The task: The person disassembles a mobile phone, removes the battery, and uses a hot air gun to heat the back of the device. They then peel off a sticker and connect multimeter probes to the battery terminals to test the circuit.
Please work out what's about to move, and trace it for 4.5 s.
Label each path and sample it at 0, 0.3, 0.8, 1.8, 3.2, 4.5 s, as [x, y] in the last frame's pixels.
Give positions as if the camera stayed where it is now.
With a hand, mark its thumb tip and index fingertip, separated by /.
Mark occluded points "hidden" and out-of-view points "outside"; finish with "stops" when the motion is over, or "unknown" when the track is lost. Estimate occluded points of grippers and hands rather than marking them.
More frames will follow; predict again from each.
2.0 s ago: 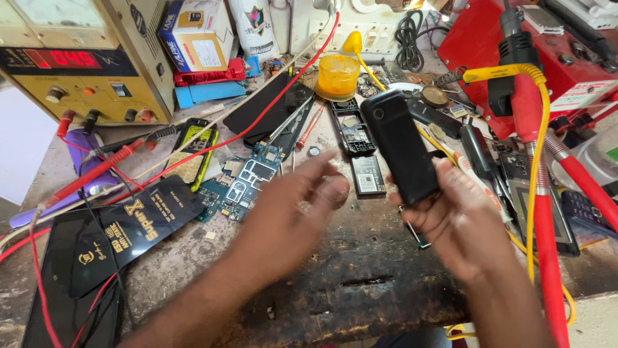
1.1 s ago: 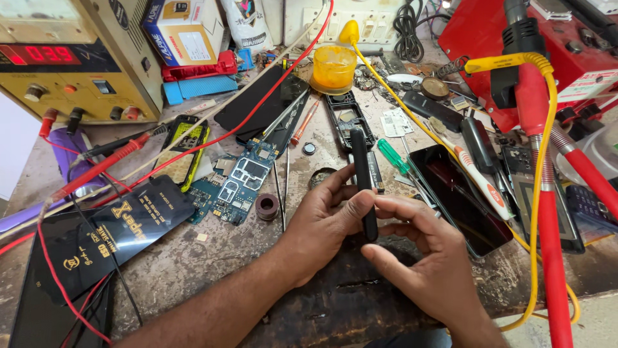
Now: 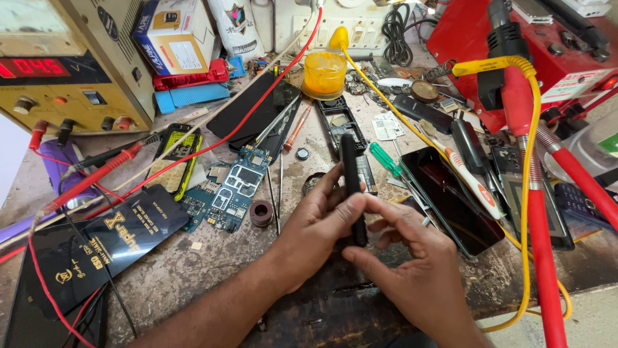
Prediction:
black keypad phone (front housing): [353, 189] [354, 185] [370, 195] [371, 209] [374, 207] [349, 194]
black phone back cover: [355, 189] hidden hidden hidden hidden [453, 177]
left hand: [358, 196]/[352, 163] [348, 191]/[339, 154] [380, 216]/[324, 137] [389, 246]/[373, 187] [388, 251]/[378, 187] [340, 188]/[367, 179]
right hand: [347, 254]/[364, 196] [366, 242]/[371, 199] [391, 240]/[403, 189] [402, 197]/[398, 168] [410, 201]/[437, 148] [503, 138]/[506, 143]

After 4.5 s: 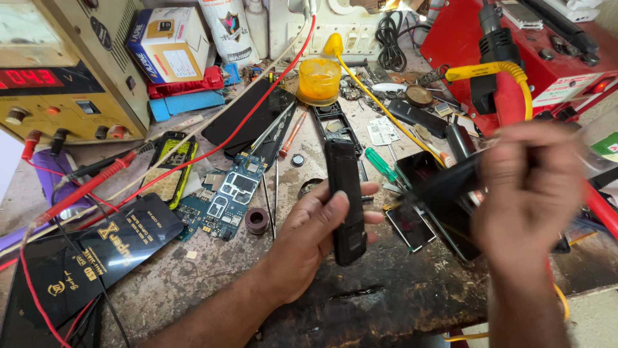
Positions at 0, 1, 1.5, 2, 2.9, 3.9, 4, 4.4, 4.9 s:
black keypad phone (front housing): [345, 201] [352, 205] [343, 211] [365, 221] [294, 169] [272, 146] [310, 165] [328, 190] [331, 188]
black phone back cover: [446, 184] [433, 169] stops
black phone inner frame: [348, 201] [355, 205] [343, 211] [365, 221] [294, 169] [272, 146] [310, 165] [328, 190] [331, 188]
blue phone circuit board with screen: hidden hidden [343, 213] [359, 225] [286, 165] [272, 143] [308, 162] [328, 188] [329, 186]
long metal tweezers: hidden hidden hidden hidden hidden [409, 174] [388, 208] [471, 199] [476, 224]
left hand: [336, 196]/[363, 187] [343, 209]/[373, 189] [327, 197]/[362, 205] [351, 205]/[376, 204] [312, 166]/[293, 148] [289, 155]/[264, 124] [319, 179]/[298, 144] [340, 196]/[338, 172] [341, 195]/[338, 175]
right hand: [493, 144]/[496, 149] [358, 239]/[369, 185] [459, 163]/[449, 140] [399, 204]/[401, 168] [404, 189]/[407, 179] [395, 188]/[391, 179] [391, 211]/[394, 200] [453, 198]/[461, 186] [410, 216]/[460, 203]

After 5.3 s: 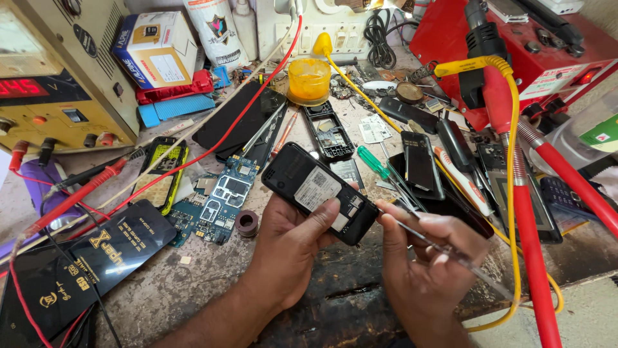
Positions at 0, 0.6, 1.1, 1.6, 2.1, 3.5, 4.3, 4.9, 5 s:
black keypad phone (front housing): [321, 194] [324, 192] [344, 211] [341, 212] [347, 216] [341, 197] [346, 207] [357, 209] [366, 217]
black phone inner frame: [321, 194] [324, 192] [344, 211] [341, 212] [347, 216] [341, 197] [346, 207] [357, 209] [366, 217]
blue phone circuit board with screen: [319, 191] [324, 190] [344, 209] [344, 211] [347, 213] [351, 202] [356, 212] [365, 214] [370, 222]
long metal tweezers: [449, 253] [467, 192] [460, 205] [452, 238] [461, 215] [454, 207] [461, 205] [475, 211] [461, 174]
left hand: [334, 203]/[335, 183] [337, 205]/[334, 180] [354, 225]/[352, 193] [356, 226]/[351, 193] [359, 230]/[360, 201] [332, 200]/[336, 200] [339, 216]/[341, 218] [339, 217]/[350, 173] [341, 221]/[356, 184]
right hand: [388, 225]/[434, 220] [409, 208]/[434, 188] [393, 201]/[433, 187] [382, 214]/[421, 203] [389, 206]/[422, 195] [394, 194]/[419, 179] [400, 201]/[425, 189] [428, 201]/[453, 187] [440, 177]/[444, 162]

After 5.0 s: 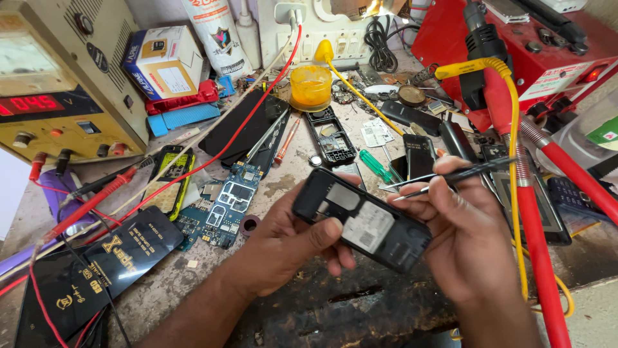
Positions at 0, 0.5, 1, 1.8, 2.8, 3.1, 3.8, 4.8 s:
black keypad phone (front housing): [362, 219] [361, 219] [363, 230] [334, 209] [332, 230] [334, 232] [332, 232] [332, 240]
black phone inner frame: [362, 219] [361, 219] [363, 230] [337, 210] [332, 231] [334, 233] [331, 233] [331, 241]
blue phone circuit board with screen: [366, 224] [366, 226] [369, 236] [341, 219] [328, 237] [330, 239] [328, 239] [329, 245]
long metal tweezers: [456, 175] [450, 235] [445, 180] [393, 266] [460, 167] [461, 167] [444, 188] [435, 194]
left hand: [337, 224]/[352, 188] [349, 227]/[359, 201] [350, 235]/[359, 182] [336, 216]/[335, 176] [308, 193]/[353, 204] [312, 196]/[356, 209] [311, 194]/[353, 207] [318, 199]/[362, 222]
right hand: [434, 179]/[439, 164] [381, 208]/[403, 201] [400, 189]/[413, 176] [338, 250]/[370, 215] [409, 163]/[405, 151] [394, 180]/[425, 149] [375, 189]/[395, 172] [368, 202]/[375, 180]

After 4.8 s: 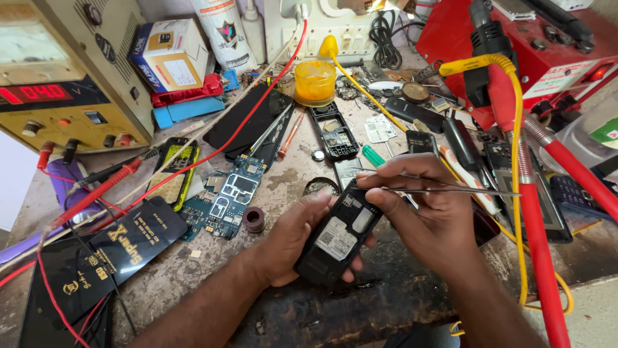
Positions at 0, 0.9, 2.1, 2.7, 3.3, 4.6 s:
black keypad phone (front housing): [340, 233] [349, 249] [328, 208] [341, 221] [333, 188] [285, 189]
black phone inner frame: [340, 233] [346, 246] [424, 171] [433, 162] stops
blue phone circuit board with screen: [337, 238] [341, 245] [327, 207] [339, 220] [352, 219] [342, 193]
long metal tweezers: [444, 189] [410, 171] [439, 244] [395, 224] [424, 232] [463, 273]
left hand: [327, 192]/[369, 217] [330, 186]/[364, 238] [306, 171]/[341, 187] [326, 188]/[362, 200] [325, 183]/[345, 188] [342, 196]/[341, 167]
right hand: [377, 196]/[385, 175] [372, 197]/[369, 191] [395, 216]/[424, 190] [368, 199]/[382, 190] [390, 198]/[415, 186] [408, 243]/[398, 235]

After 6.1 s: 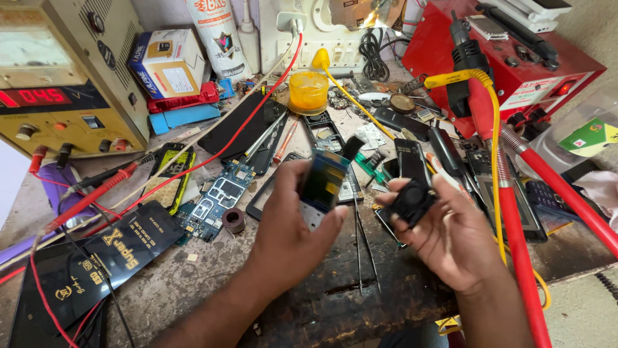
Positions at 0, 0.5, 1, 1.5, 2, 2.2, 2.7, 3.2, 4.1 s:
black phone inner frame: [410, 201] [377, 233] [370, 228] [379, 218] [376, 210] [394, 207] [405, 210] [401, 209] [367, 213]
blue phone circuit board with screen: [322, 189] [364, 214] [356, 214] [362, 210] [348, 208] [344, 211] [328, 193] [331, 200] [356, 198]
left hand: [343, 211]/[316, 169] [357, 246]/[360, 184] [345, 242]/[353, 185] [365, 247]/[358, 182] [334, 202]/[358, 188] [328, 198]/[354, 180] [303, 181]/[328, 161] [308, 183]/[330, 161] [360, 226]/[359, 178]
right hand: [440, 176]/[396, 185] [403, 182]/[368, 204] [386, 202]/[369, 203] [388, 215]/[379, 172] [390, 182]/[382, 169] [423, 164]/[388, 163] [430, 162]/[384, 167] [430, 165]/[382, 176] [386, 197]/[383, 157]

